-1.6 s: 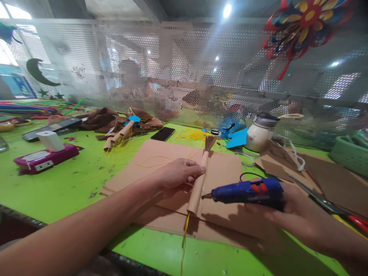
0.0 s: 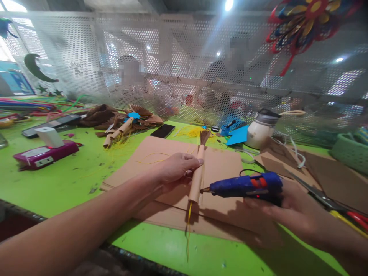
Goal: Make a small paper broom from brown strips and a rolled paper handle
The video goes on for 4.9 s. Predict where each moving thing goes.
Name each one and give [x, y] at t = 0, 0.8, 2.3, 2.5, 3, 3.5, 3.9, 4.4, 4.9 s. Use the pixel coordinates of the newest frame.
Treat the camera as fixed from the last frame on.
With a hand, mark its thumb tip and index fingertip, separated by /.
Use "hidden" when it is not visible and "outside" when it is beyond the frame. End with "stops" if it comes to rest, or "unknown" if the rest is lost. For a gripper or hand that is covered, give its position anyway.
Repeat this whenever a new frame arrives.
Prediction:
small brown paper broom with rolled handle: [198, 170] [197, 169] [195, 167] [195, 169] [195, 168] [194, 165] [195, 165] [186, 146] [188, 148]
blue hot glue gun: [248, 187] [251, 183] [250, 191] [248, 180] [247, 191] [244, 195] [244, 184] [263, 156] [228, 153]
left hand: [208, 163]/[201, 169] [206, 161]/[201, 166] [204, 159]/[196, 165] [205, 161]/[199, 166] [204, 160]/[199, 165] [200, 158]/[201, 163] [204, 160]/[200, 164] [191, 143]/[189, 149] [194, 145]/[193, 150]
right hand: [253, 205]/[243, 195] [251, 204]/[244, 198] [253, 210]/[242, 199] [248, 198]/[249, 198] [248, 207]/[235, 198] [248, 213]/[235, 202] [246, 201]/[239, 200] [255, 167]/[251, 168] [228, 158]/[227, 152]

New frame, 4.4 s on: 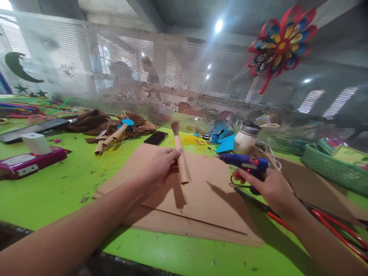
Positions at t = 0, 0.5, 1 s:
blue hot glue gun: [246, 164] [218, 161] [207, 166]
left hand: [186, 152]/[184, 158] [188, 155]/[187, 159] [193, 157]/[192, 159]
right hand: [240, 173]/[237, 174] [218, 166]/[217, 160] [212, 175]/[208, 173]

